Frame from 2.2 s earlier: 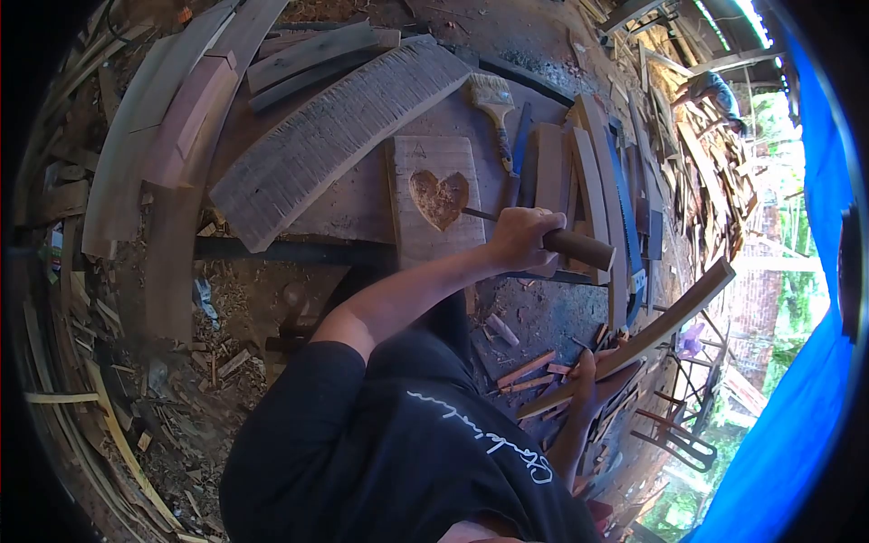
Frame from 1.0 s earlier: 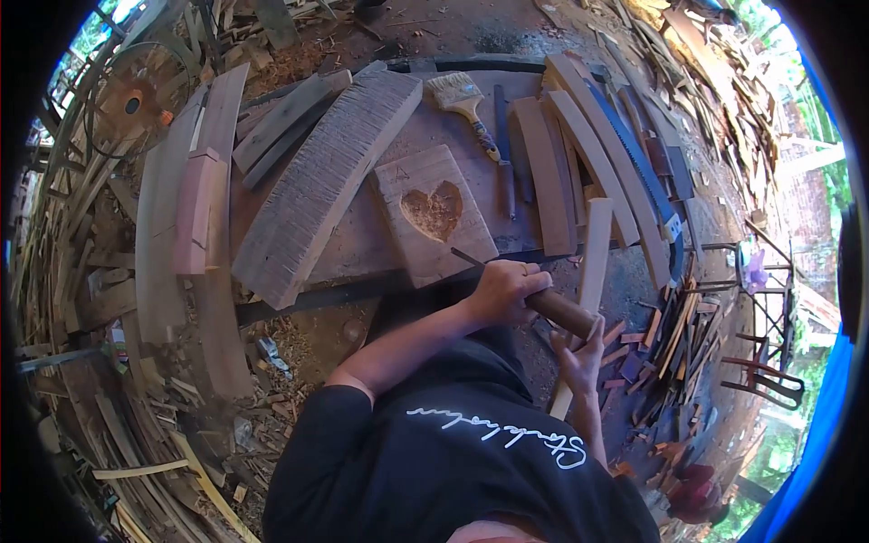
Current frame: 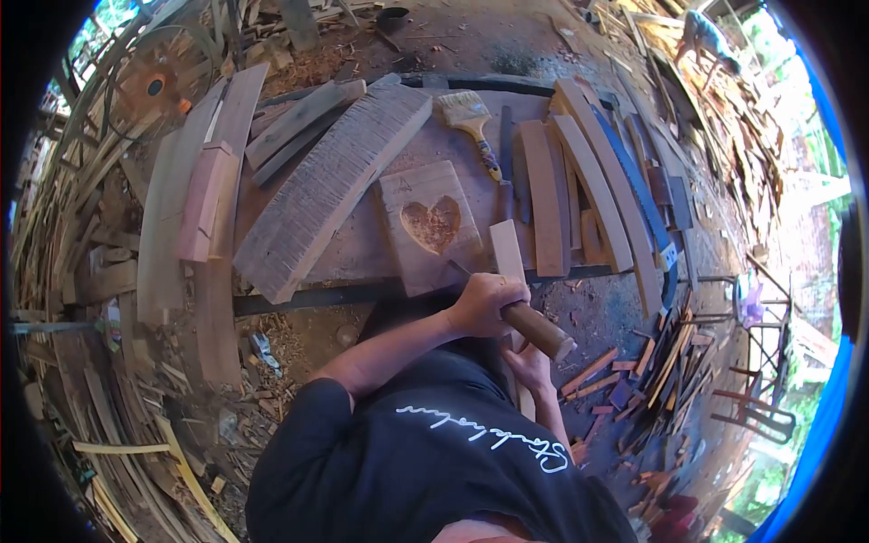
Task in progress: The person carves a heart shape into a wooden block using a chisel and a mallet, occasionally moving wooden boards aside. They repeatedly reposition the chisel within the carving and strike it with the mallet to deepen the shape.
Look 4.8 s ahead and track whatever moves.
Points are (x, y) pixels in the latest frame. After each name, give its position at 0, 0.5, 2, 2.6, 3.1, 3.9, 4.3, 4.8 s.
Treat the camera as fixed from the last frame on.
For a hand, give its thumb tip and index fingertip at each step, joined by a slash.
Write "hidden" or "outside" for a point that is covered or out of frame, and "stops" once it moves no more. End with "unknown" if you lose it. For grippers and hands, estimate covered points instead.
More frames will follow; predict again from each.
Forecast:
chisel with round wooden handle: (513, 312) (510, 311) (519, 268) (526, 280) (523, 274) (518, 273) (517, 273) (514, 255)
long curved wooden stick (mallet): (517, 319) (523, 308) (674, 376) (614, 321) (678, 382) (655, 354) (653, 352) (593, 316)
left hand: (517, 317)/(522, 301) (515, 318)/(518, 301) (527, 280)/(523, 266) (532, 283)/(527, 273) (532, 283)/(527, 271) (526, 280)/(523, 268) (524, 281)/(519, 269) (528, 266)/(520, 251)
right hand: (503, 345)/(518, 319) (505, 342)/(523, 320) (597, 368)/(628, 353) (563, 360)/(590, 345) (606, 365)/(640, 356) (595, 359)/(642, 341) (598, 357)/(640, 337) (575, 358)/(603, 335)

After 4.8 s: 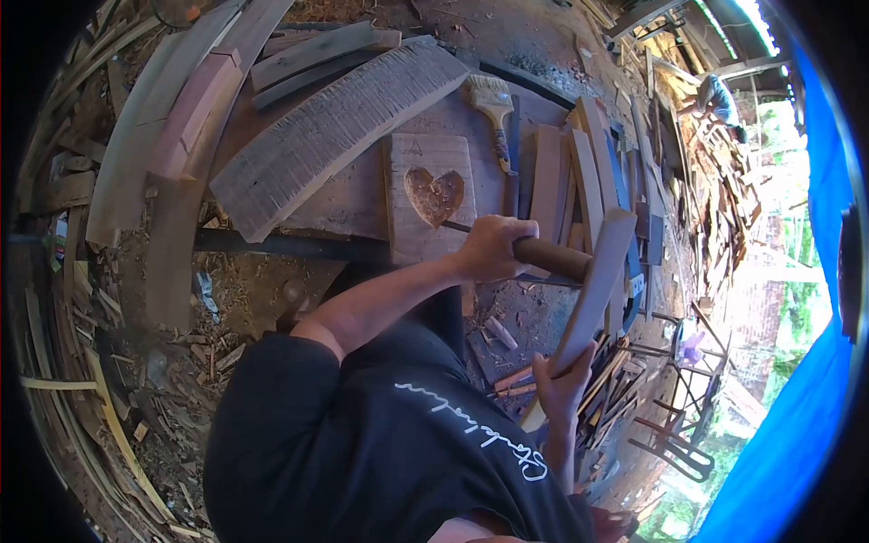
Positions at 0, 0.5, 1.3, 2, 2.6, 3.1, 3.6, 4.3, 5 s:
chisel with round wooden handle: (521, 248) (523, 250) (521, 253) (517, 261) (519, 262) (510, 267) (519, 273) stops
long curved wooden stick (mallet): (581, 323) (624, 352) (652, 398) (641, 394) (570, 325) (620, 359) (619, 360) (637, 392) (608, 351)
left hand: (532, 263)/(529, 247) (531, 262)/(529, 246) (530, 266)/(528, 250) (523, 273)/(523, 257) (526, 273)/(525, 259) (516, 275)/(517, 264) (521, 279)/(524, 269) (517, 282)/(520, 271) (517, 284)/(519, 274)
right hand: (558, 359)/(586, 342) (563, 365)/(599, 348) (604, 373)/(629, 364) (585, 371)/(614, 360) (529, 349)/(566, 335) (558, 358)/(588, 351) (569, 358)/(608, 349) (579, 374)/(621, 364) (548, 368)/(585, 352)

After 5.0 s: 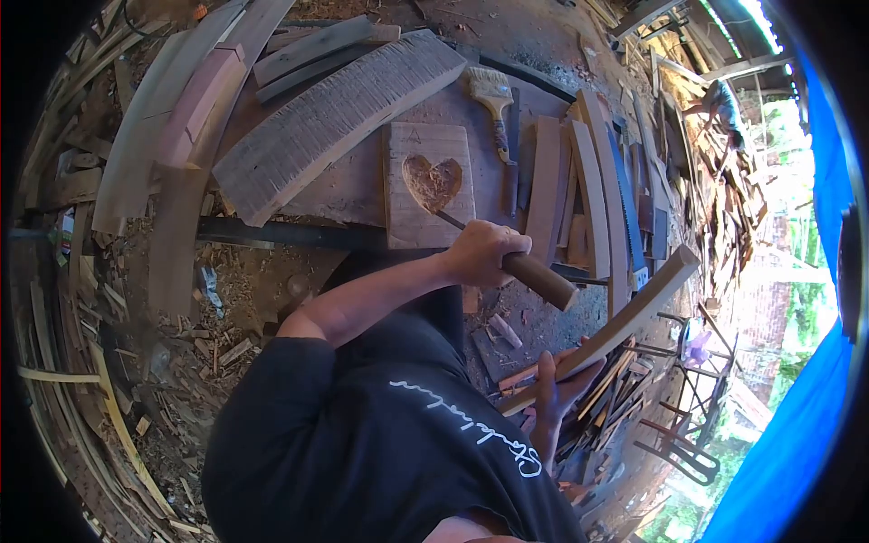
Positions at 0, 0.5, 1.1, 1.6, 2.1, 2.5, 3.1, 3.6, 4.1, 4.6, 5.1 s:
chisel with round wooden handle: (512, 261) (509, 252) (512, 254) (509, 251) (508, 238) (502, 240) (506, 246) (509, 242) (507, 235) (509, 233) (507, 249)
long curved wooden stick (mallet): (610, 338) (637, 383) (631, 349) (629, 349) (654, 370) (646, 373) (607, 322) (629, 323) (664, 366) (581, 307) (635, 370)
left hand: (515, 268)/(516, 257) (518, 265)/(515, 250) (514, 261)/(516, 249) (515, 263)/(515, 249) (517, 252)/(513, 235) (510, 251)/(509, 236) (512, 256)/(510, 243) (518, 255)/(514, 238) (518, 249)/(513, 231) (518, 248)/(513, 230) (516, 261)/(512, 245)
right hand: (547, 355)/(586, 339) (555, 364)/(596, 351) (562, 357)/(610, 344) (559, 355)/(606, 340) (578, 364)/(620, 345) (570, 357)/(614, 349) (541, 349)/(580, 342) (558, 341)/(605, 325) (570, 354)/(618, 331) (549, 350)/(578, 335) (574, 357)/(605, 350)

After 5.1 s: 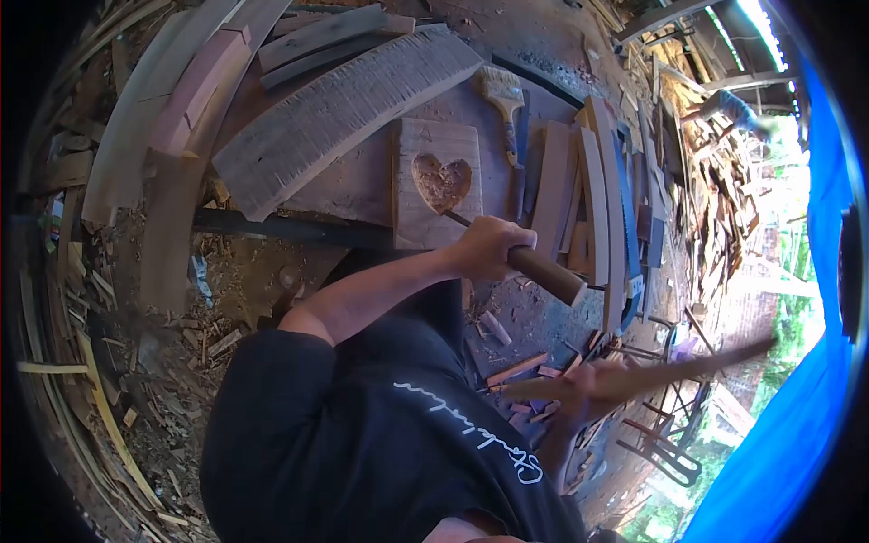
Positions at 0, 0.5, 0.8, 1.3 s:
long curved wooden stick (mallet): (635, 380) (635, 380) (624, 359) (651, 393)
right hand: (578, 366)/(607, 360) (586, 361)/(627, 360) (569, 354)/(612, 348) (589, 363)/(624, 355)

